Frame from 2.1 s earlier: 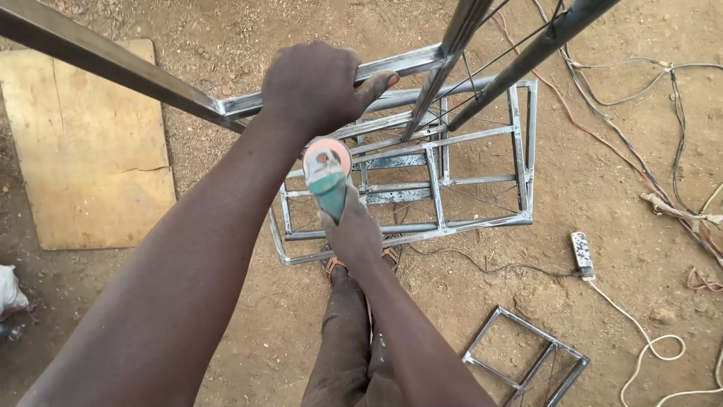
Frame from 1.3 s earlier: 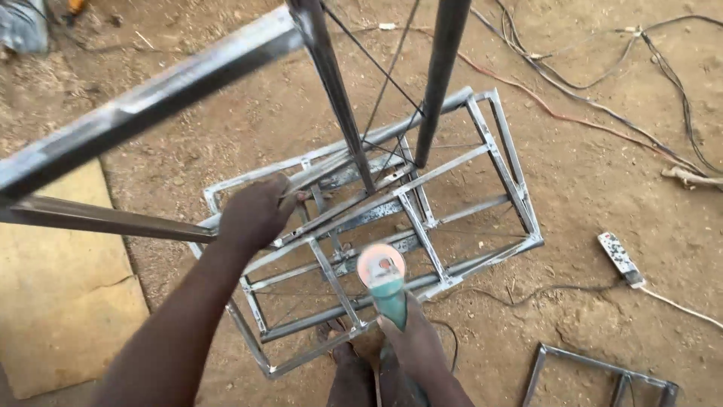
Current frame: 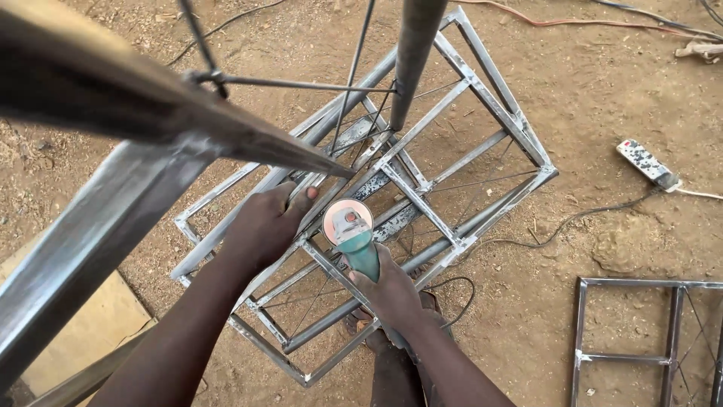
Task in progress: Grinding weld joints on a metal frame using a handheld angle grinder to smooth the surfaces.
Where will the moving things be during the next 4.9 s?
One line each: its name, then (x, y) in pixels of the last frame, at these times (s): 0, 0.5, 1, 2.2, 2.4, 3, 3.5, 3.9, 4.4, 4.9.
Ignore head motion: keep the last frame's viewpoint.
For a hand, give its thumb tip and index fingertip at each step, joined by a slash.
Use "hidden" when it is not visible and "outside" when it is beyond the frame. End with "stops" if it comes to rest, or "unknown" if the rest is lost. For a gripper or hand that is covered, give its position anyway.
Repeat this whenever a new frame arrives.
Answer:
teal angle grinder: (361, 257) (382, 275) (349, 245) (345, 258) (338, 265) (299, 295) (289, 292) (287, 279) (290, 283) (336, 272)
welded steel frame with round rail and crossed rods: (249, 170) (255, 217) (244, 212) (257, 187) (248, 196) (244, 210) (268, 208) (268, 205) stops
left hand: (316, 184)/(298, 191) (317, 227)/(312, 221) (323, 212)/(316, 219) (310, 206)/(302, 208) (307, 206)/(301, 203) (310, 218)/(298, 218) (313, 204)/(291, 217) (312, 202)/(291, 217) (310, 201)/(286, 221) (308, 202)/(290, 213)
right hand: (350, 273)/(372, 247) (374, 289)/(396, 264) (343, 258)/(363, 234) (332, 269)/(355, 254) (326, 283)/(352, 258) (295, 314)/(312, 277) (287, 311)/(301, 280) (284, 300)/(298, 277) (291, 305)/(299, 270) (323, 288)/(343, 266)

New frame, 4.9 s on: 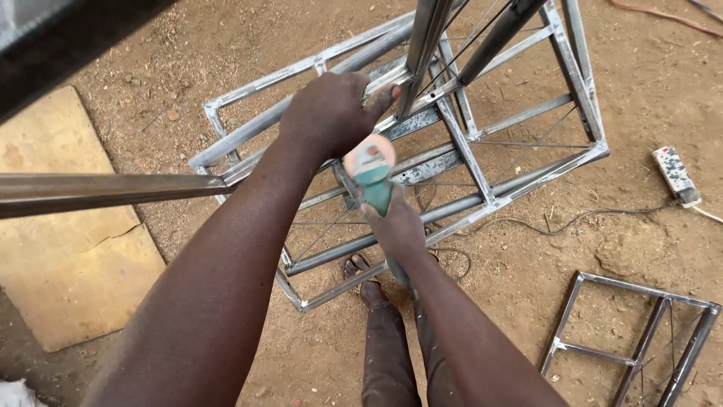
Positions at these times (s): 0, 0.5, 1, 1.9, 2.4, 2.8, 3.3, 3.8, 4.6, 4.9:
teal angle grinder: (377, 194) (373, 196) (463, 174) (462, 134) (464, 133) (470, 141) (472, 141) (462, 169) (469, 266) (543, 286)
welded steel frame with round rail and crossed rods: (345, 81) (358, 71) (367, 76) (367, 74) (367, 67) (370, 61) (374, 62) (374, 60) (323, 53) (326, 39)
left hand: (398, 90)/(362, 107) (404, 85)/(365, 112) (404, 107)/(366, 121) (405, 100)/(368, 122) (403, 94)/(366, 117) (405, 86)/(368, 110) (412, 90)/(371, 117) (412, 89)/(372, 108) (385, 100)/(352, 109) (343, 69)/(312, 99)
right hand: (363, 206)/(384, 192) (360, 207)/(382, 186) (446, 189)/(470, 170) (451, 151)/(473, 124) (454, 154)/(473, 127) (457, 149)/(473, 136) (460, 142)/(471, 144) (444, 174)/(459, 169) (459, 275)/(462, 266) (530, 290)/(530, 294)

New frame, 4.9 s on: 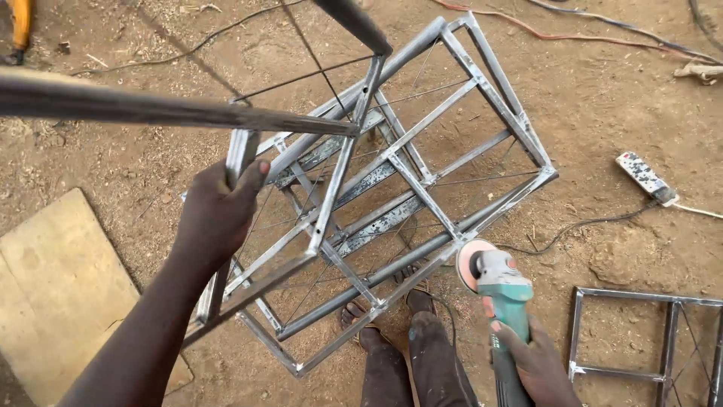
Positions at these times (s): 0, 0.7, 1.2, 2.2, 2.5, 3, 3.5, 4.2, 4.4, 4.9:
teal angle grinder: (508, 319) (542, 305) (481, 278) (384, 218) (394, 250) (366, 257) (371, 250) (371, 243) (373, 246) (394, 297)
welded steel frame with round rail and crossed rods: (242, 147) (241, 239) (271, 249) (290, 255) (284, 255) (282, 256) (280, 257) (280, 258) (280, 259) (292, 253)
left hand: (263, 166)/(238, 196) (310, 204)/(324, 217) (326, 218)/(332, 230) (355, 340)/(343, 330) (356, 339)/(341, 328) (341, 338)/(344, 331) (342, 343)/(341, 328) (353, 338)/(341, 323) (352, 340)/(342, 325) (342, 346)/(335, 314)
right hand: (495, 326)/(499, 329) (524, 314)/(531, 299) (465, 292)/(479, 281) (373, 233)/(392, 220) (390, 254)/(392, 251) (357, 253)/(361, 270) (361, 242)/(359, 247) (367, 235)/(364, 255) (366, 240)/(365, 256) (384, 296)/(390, 302)

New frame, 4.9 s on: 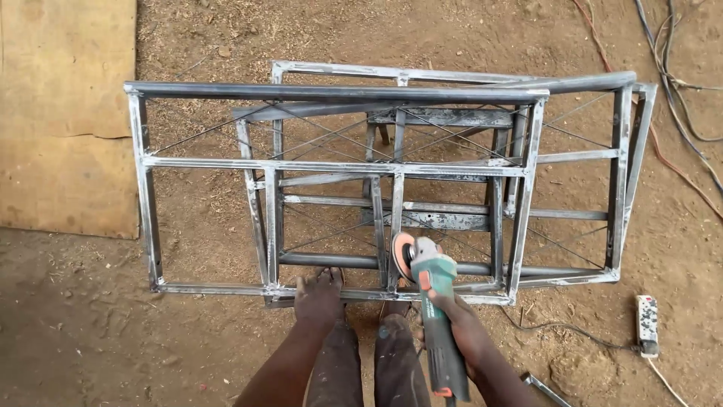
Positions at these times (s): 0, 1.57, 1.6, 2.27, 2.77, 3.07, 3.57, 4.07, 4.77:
teal angle grinder: (436, 300) outside outside outside outside outside outside hidden hidden
welded steel frame with round rail and crossed rods: (333, 190) hidden hidden hidden hidden outside hidden hidden hidden
right hand: (431, 293)/(424, 300) outside outside outside outside outside outside unknown

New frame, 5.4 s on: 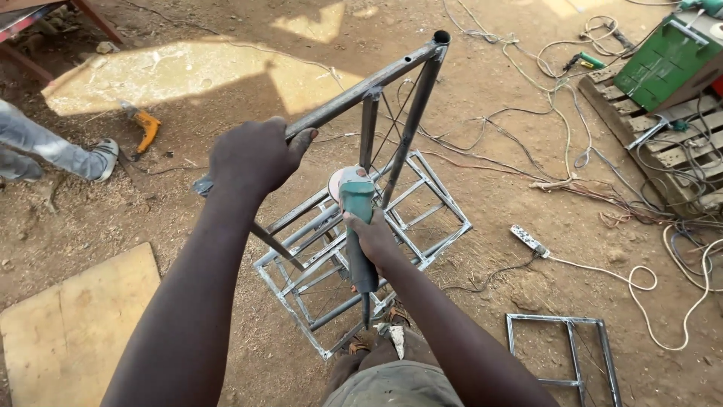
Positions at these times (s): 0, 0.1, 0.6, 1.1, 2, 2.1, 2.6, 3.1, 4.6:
teal angle grinder: (358, 217) (348, 228) (330, 239) (302, 241) (368, 241) (373, 250) (358, 232) (352, 228) (360, 233)
welded steel frame with round rail and crossed rods: (333, 192) (336, 189) (321, 190) (316, 192) (306, 186) (309, 179) (331, 149) (335, 140) (325, 137)
left hand: (311, 135)/(280, 146) (313, 133)/(285, 142) (314, 125)/(286, 135) (306, 130)/(276, 140) (299, 121)/(264, 134) (307, 117)/(269, 133) (316, 114)/(278, 131) (310, 110)/(271, 125) (309, 96)/(269, 115)
right hand: (349, 215)/(362, 215) (337, 232)/(351, 230) (316, 246)/(335, 229) (294, 256)/(310, 232) (357, 258)/(367, 244) (363, 268)/(371, 257) (351, 242)/(361, 234) (345, 237)/(352, 232) (353, 243)/(366, 239)

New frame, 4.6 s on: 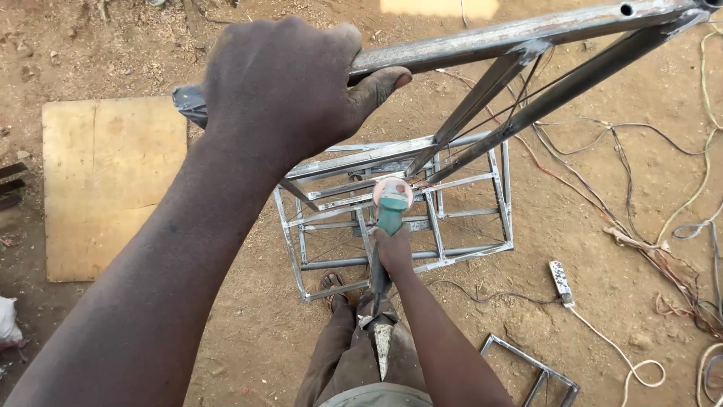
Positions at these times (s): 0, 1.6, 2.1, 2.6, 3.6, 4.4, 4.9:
teal angle grinder: (389, 223) (371, 233) (334, 225) (336, 220) outside outside (700, 180)
welded steel frame with round rail and crossed rods: (395, 149) hidden hidden hidden (379, 185) (367, 210) (365, 214)
right hand: (375, 231)/(391, 231) (361, 245)/(377, 242) (330, 239)/(344, 229) (330, 235)/(346, 224) (671, 262)/(680, 243) outside (630, 203)/(691, 156)

